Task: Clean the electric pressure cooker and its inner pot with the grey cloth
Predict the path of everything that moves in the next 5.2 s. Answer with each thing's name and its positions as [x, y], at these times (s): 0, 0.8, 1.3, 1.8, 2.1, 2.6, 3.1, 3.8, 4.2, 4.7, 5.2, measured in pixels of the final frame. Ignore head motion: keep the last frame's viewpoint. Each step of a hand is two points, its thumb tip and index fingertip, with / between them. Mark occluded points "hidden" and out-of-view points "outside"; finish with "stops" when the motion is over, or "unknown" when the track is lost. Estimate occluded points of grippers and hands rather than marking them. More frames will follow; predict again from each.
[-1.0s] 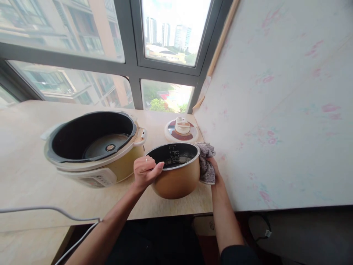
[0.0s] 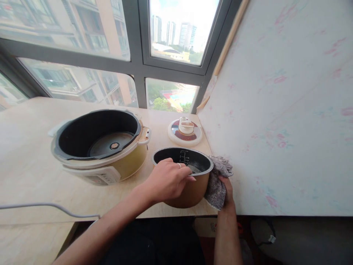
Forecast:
gold inner pot with black interior: [184, 175] [176, 173] [181, 168] [178, 171] [182, 173] [185, 170] stops
grey cloth: [218, 180] [206, 190] [216, 170] [213, 166] [211, 165] [221, 179] [216, 168] [211, 161] [214, 162] [215, 164] hidden
left hand: [189, 178]/[184, 182] [176, 157]/[165, 177] [160, 143]/[156, 162] [155, 140]/[151, 158] [156, 146]/[153, 165] [164, 162]/[162, 176] [165, 171]/[162, 182] [164, 174]/[161, 183] [165, 174]/[162, 183] [163, 171]/[162, 158] [152, 164]/[155, 153]
right hand: [217, 174]/[213, 168] [204, 186]/[209, 173] [215, 164]/[214, 160] unknown

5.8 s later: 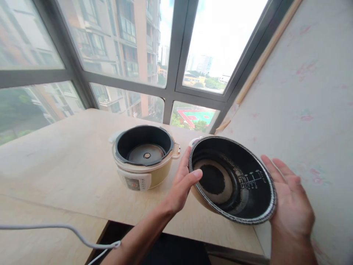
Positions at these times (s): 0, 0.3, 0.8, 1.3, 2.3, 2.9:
gold inner pot with black interior: [231, 179] [223, 144] [136, 113] [133, 130] [143, 146] [145, 146]
left hand: [197, 171]/[192, 147] [179, 137]/[174, 110] [88, 102]/[92, 82] [101, 124]/[99, 109] [115, 129]/[117, 127] [129, 139]/[122, 135]
right hand: [293, 174]/[272, 157] [301, 130]/[281, 114] [185, 96]/[187, 90] [169, 113]/[172, 109] [155, 139]/[168, 127] [160, 140]/[167, 131]

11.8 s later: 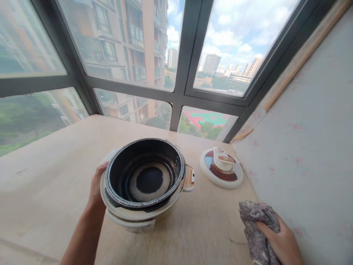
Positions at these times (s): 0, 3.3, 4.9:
grey cloth: [259, 230] [261, 238] [261, 238]
white and brown cooker lid: [221, 166] [223, 158] hidden
left hand: [115, 164]/[117, 164] [112, 168]/[112, 170] [107, 166]/[115, 165]
right hand: [259, 217]/[258, 208] [220, 142]/[224, 144] unknown

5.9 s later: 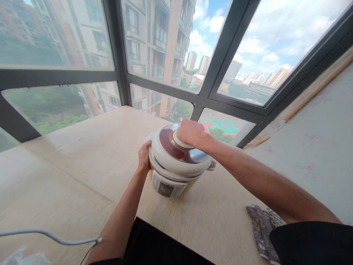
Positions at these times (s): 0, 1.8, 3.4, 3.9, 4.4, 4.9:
right hand: [181, 130]/[184, 125] [177, 136]/[176, 132] [171, 135]/[176, 130] [171, 136]/[176, 130] [172, 136]/[177, 130] [174, 134]/[178, 129]

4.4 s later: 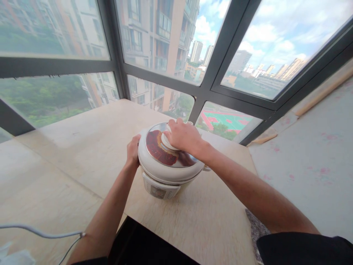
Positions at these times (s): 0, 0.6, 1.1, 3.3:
grey cloth: [254, 230] [254, 230] [254, 230] [251, 223]
white and brown cooker lid: [171, 150] [171, 150] [173, 150] [167, 143]
right hand: [164, 132]/[171, 126] [167, 131]/[173, 125] [166, 135]/[166, 128] [251, 217]/[256, 207]

